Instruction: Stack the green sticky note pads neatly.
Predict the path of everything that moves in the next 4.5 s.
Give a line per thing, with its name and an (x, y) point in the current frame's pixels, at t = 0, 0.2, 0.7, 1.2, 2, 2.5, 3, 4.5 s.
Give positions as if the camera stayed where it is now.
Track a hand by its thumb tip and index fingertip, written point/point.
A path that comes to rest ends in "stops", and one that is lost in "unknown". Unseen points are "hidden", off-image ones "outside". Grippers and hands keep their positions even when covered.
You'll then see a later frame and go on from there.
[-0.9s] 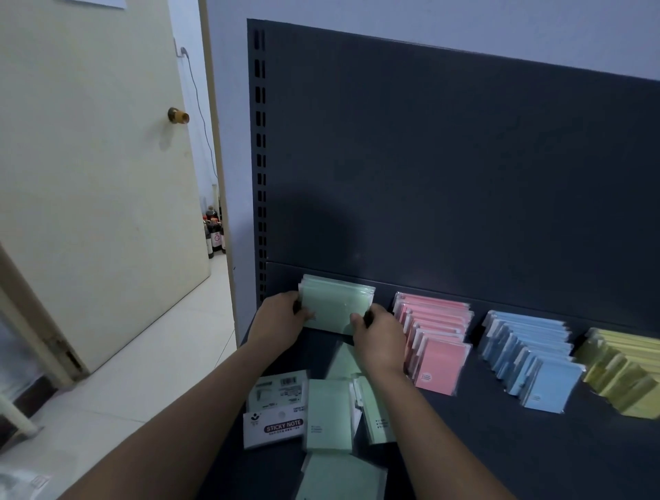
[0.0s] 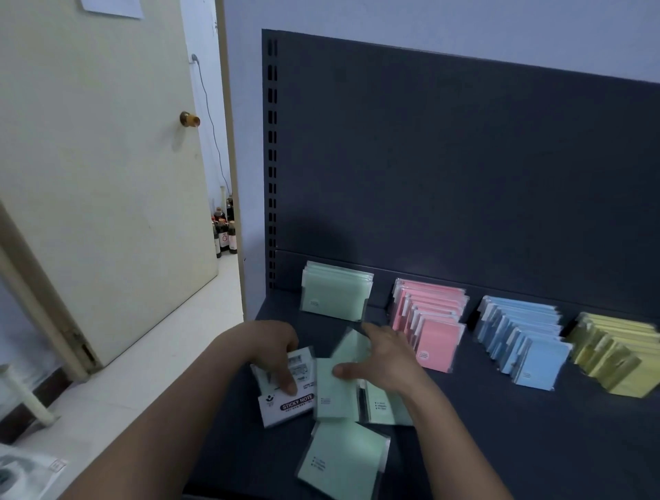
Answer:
green sticky note pad with barcode label: (286, 387) (293, 363) (311, 345) (298, 348) hidden hidden hidden hidden
square green sticky note pad: (343, 460) (343, 460) (343, 460) (335, 465) (348, 348) (344, 343) (326, 318) hidden
square green sticky note pad: (388, 403) (388, 403) (388, 403) (388, 403) (388, 403) (409, 425) (357, 344) (331, 310)
small green sticky note pad: (336, 389) (335, 381) (345, 357) (333, 373) stops
small green sticky note pad: (352, 347) (364, 358) (373, 363) (385, 378) stops
left hand: (294, 391)/(291, 364) (302, 363)/(297, 345) (319, 373)/(304, 345) (307, 358)/(291, 341) (345, 347)/(348, 330) (343, 341)/(347, 323) (322, 299)/(341, 298) (316, 311)/(309, 283)
right hand: (330, 366)/(361, 319) (335, 368)/(358, 350) (371, 335)/(373, 328) (332, 481)/(344, 417) (373, 344)/(393, 339) (380, 405)/(395, 382) (351, 319)/(369, 320) (345, 305)/(357, 318)

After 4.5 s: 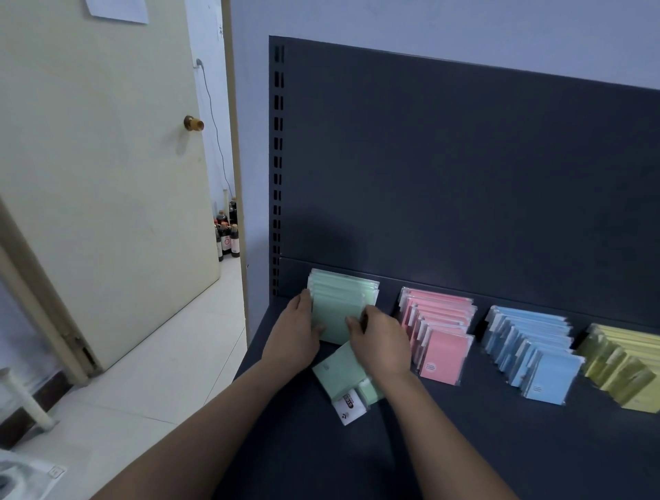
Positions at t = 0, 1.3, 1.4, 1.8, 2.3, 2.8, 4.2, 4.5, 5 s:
small green sticky note pad: (339, 372) (316, 391) (319, 376) (332, 349) (326, 357) (332, 336) (333, 328) stops
small green sticky note pad: (369, 391) (365, 420) (367, 422) (365, 350) (354, 365) (356, 332) hidden hidden hidden
left hand: (320, 319)/(313, 291) (332, 397)/(323, 375) (336, 374)/(328, 365) (336, 333)/(339, 327) (334, 347)/(330, 305) (337, 329)/(329, 316) (321, 340)/(317, 298) (336, 342)/(316, 297) (338, 339)/(320, 295)
right hand: (350, 314)/(363, 328) (345, 423)/(355, 384) (344, 412)/(361, 386) (359, 350)/(355, 340) (341, 352)/(341, 313) (340, 336)/(346, 324) (337, 331)/(353, 317) (334, 332)/(362, 312) (324, 329)/(358, 311)

